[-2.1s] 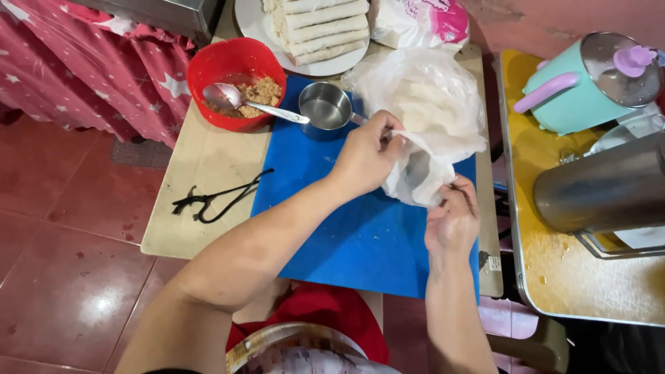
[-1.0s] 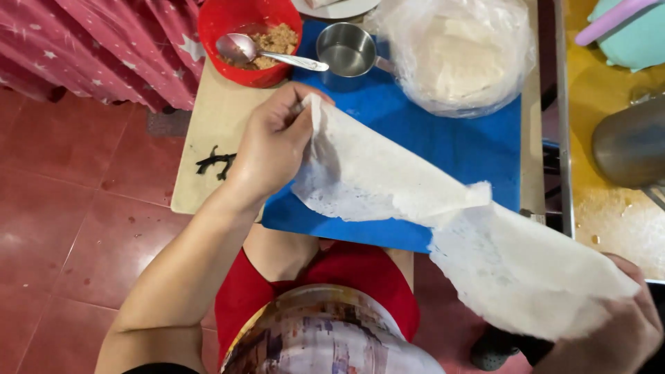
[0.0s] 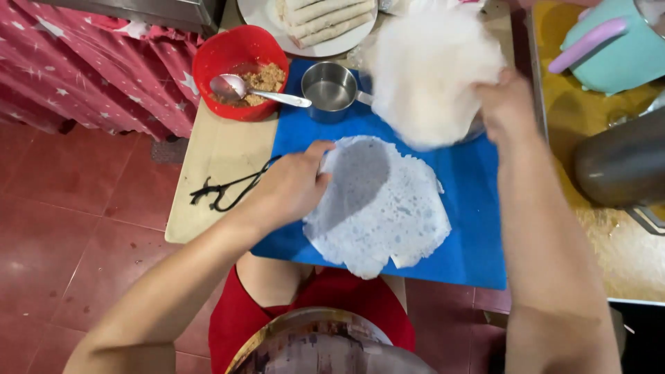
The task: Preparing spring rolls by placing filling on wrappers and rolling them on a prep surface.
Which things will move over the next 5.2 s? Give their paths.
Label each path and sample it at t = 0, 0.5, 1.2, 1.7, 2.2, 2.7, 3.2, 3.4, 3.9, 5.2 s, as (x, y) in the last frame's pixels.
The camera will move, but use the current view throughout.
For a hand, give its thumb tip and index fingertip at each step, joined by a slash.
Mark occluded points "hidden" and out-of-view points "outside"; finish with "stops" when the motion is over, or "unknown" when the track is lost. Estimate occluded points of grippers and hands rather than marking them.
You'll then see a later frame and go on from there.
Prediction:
thin round spring roll wrapper: (376, 206) (347, 215) stops
thin round spring roll wrapper: (431, 78) (447, 74) (464, 98) (472, 79) (464, 94) (444, 91) stops
clear plastic bag of wrappers: (425, 75) (425, 75) (465, 87) (462, 84) (460, 87) (438, 90) stops
metal spoon: (257, 93) (257, 93) (257, 93) (257, 93) (257, 93) (257, 93) (257, 93) (257, 93) (263, 100) (255, 61)
left hand: (327, 174)/(331, 144) (436, 131)/(450, 100) (435, 134)/(446, 85) (434, 87)/(440, 90) (430, 130)/(450, 82) outside (199, 48)/(190, 28) (175, 43)/(167, 27) (195, 54)/(188, 41) (198, 68)/(195, 47)
right hand: (481, 81)/(489, 73) (515, 47)/(524, 28) (467, 158)/(473, 145) (469, 155)/(473, 148) (486, 134)/(496, 126) (470, 231)/(436, 186) (229, 369)/(181, 261) (229, 249)/(205, 190) (271, 79)/(275, 68) (291, 59)/(282, 58)

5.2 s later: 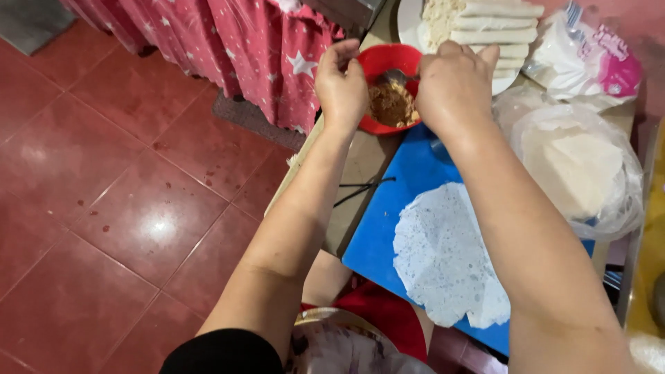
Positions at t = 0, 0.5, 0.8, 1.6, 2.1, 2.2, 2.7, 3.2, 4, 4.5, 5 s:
metal spoon: (405, 78) (401, 83) (428, 83) (406, 82) (409, 124) (415, 122) (403, 125) (408, 119) (410, 114) (436, 96) (442, 89)
portion of brown meat filling: hidden hidden hidden hidden hidden hidden hidden hidden hidden (410, 91) (416, 78)
left hand: (348, 64)/(355, 45) (347, 64)/(354, 44) (347, 62)/(354, 43) (348, 65)/(355, 47) (345, 68)/(353, 47) (345, 67)/(353, 48) (345, 67)/(353, 47) (344, 70)/(352, 51) (344, 70)/(352, 49) (369, 61)/(369, 45) (393, 91)/(389, 79)
right hand: (440, 89)/(429, 83) (429, 80)/(419, 80) (458, 82)/(447, 81) (439, 101)/(428, 92) (429, 121)/(419, 120) (438, 120)/(427, 119) (425, 122)/(412, 124) (435, 112)/(423, 117) (430, 108)/(419, 112) (469, 97)/(456, 99) (471, 97)/(462, 93)

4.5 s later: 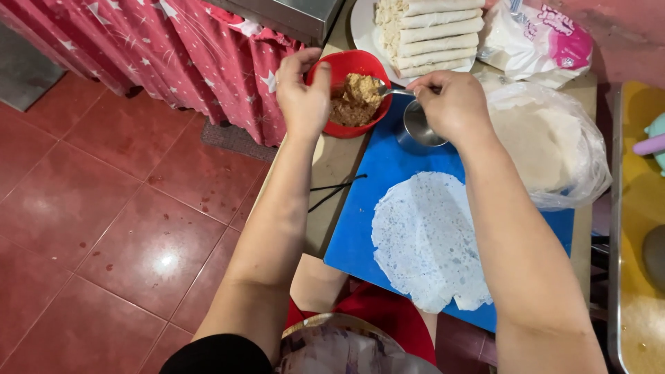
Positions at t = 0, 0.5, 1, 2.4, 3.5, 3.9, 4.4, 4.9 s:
red plastic bowl: (350, 93) (352, 95) (355, 93) (353, 91) (353, 91) (351, 91) (355, 126) (355, 126)
metal spoon: (390, 90) (394, 84) (415, 82) (482, 170) (373, 117) stops
portion of brown meat filling: (363, 89) (364, 76) (386, 62) (452, 259) (452, 259) (453, 264) (448, 256) (433, 254)
left hand: (323, 67)/(321, 53) (352, 92)/(347, 82) (346, 94)/(349, 89) (322, 74)/(329, 55) (350, 101)/(345, 93) (354, 87)/(342, 75) (442, 260)/(446, 243) (415, 247)/(417, 234)
right hand: (421, 87)/(410, 91) (421, 86)/(414, 84) (447, 93)/(437, 83) (507, 206)/(505, 185) (447, 172)/(446, 141) (466, 269)/(467, 242) (453, 258)/(454, 250) (457, 257)/(462, 250)

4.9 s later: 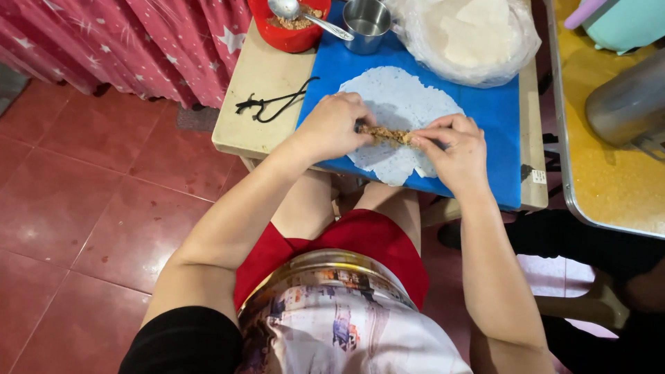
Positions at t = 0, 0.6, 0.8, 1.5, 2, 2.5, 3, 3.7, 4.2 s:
portion of brown meat filling: (388, 135) (412, 140) (407, 140) (397, 139) (405, 140) (422, 143) (425, 142) (394, 140) (397, 139)
left hand: (374, 139)/(374, 127) (397, 137)/(403, 127) (397, 135)/(397, 137) (372, 138)/(369, 130) (391, 142)/(391, 136) (415, 142)/(410, 123) (417, 141)/(417, 144) (387, 133)/(379, 122) (381, 133)/(379, 129)
right hand: (413, 141)/(416, 132) (428, 133)/(422, 125) (422, 150)/(423, 138) (424, 145)/(425, 136) (419, 149)/(421, 138) (436, 139)/(431, 126) (437, 145)/(441, 136) (426, 147)/(426, 137) (424, 147)/(423, 137)

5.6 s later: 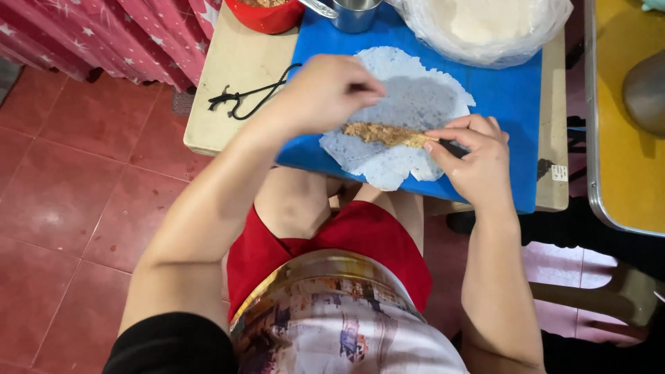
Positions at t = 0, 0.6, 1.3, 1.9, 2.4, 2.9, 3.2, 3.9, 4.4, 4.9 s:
left hand: (379, 97)/(387, 97) (381, 142)/(382, 120) (365, 135)/(376, 111) (379, 125)/(380, 124) (369, 108)/(374, 107) (343, 119)/(360, 112) (349, 125)/(364, 110) (370, 141)/(375, 127) (357, 122)/(361, 116) (394, 148)/(397, 120)
right hand: (427, 144)/(428, 136) (436, 147)/(433, 136) (402, 144)/(405, 125) (403, 136)/(410, 125) (441, 149)/(442, 138) (440, 147)/(439, 140) (436, 151)/(437, 141) (393, 143)/(396, 134) (393, 131)/(396, 125) (417, 150)/(424, 129)

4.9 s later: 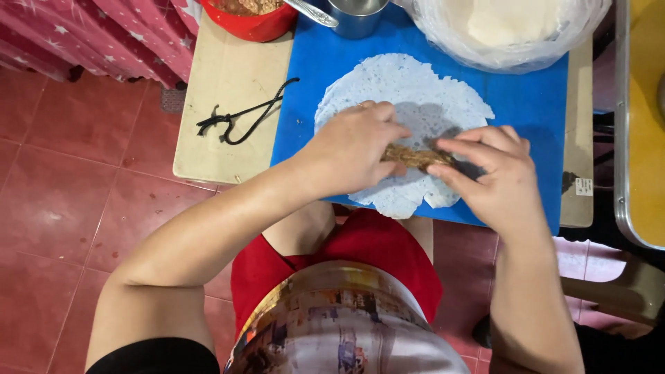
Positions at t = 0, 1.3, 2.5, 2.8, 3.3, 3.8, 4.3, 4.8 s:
portion of brown meat filling: (409, 157) (404, 159) (404, 161) (415, 157) (415, 158) (404, 155) (393, 154) (407, 156)
left hand: (405, 168)/(408, 135) (354, 155)/(369, 146) (390, 157)/(396, 145) (404, 153)/(402, 151) (406, 140)/(412, 130) (356, 157)/(364, 145) (374, 159)/(376, 143) (366, 154)/(369, 148)
right hand: (431, 170)/(438, 147) (457, 170)/(462, 156) (423, 160)/(430, 150) (440, 155)/(444, 153) (451, 168)/(459, 149) (451, 170)/(453, 155) (410, 166)/(414, 148) (446, 154)/(449, 141)

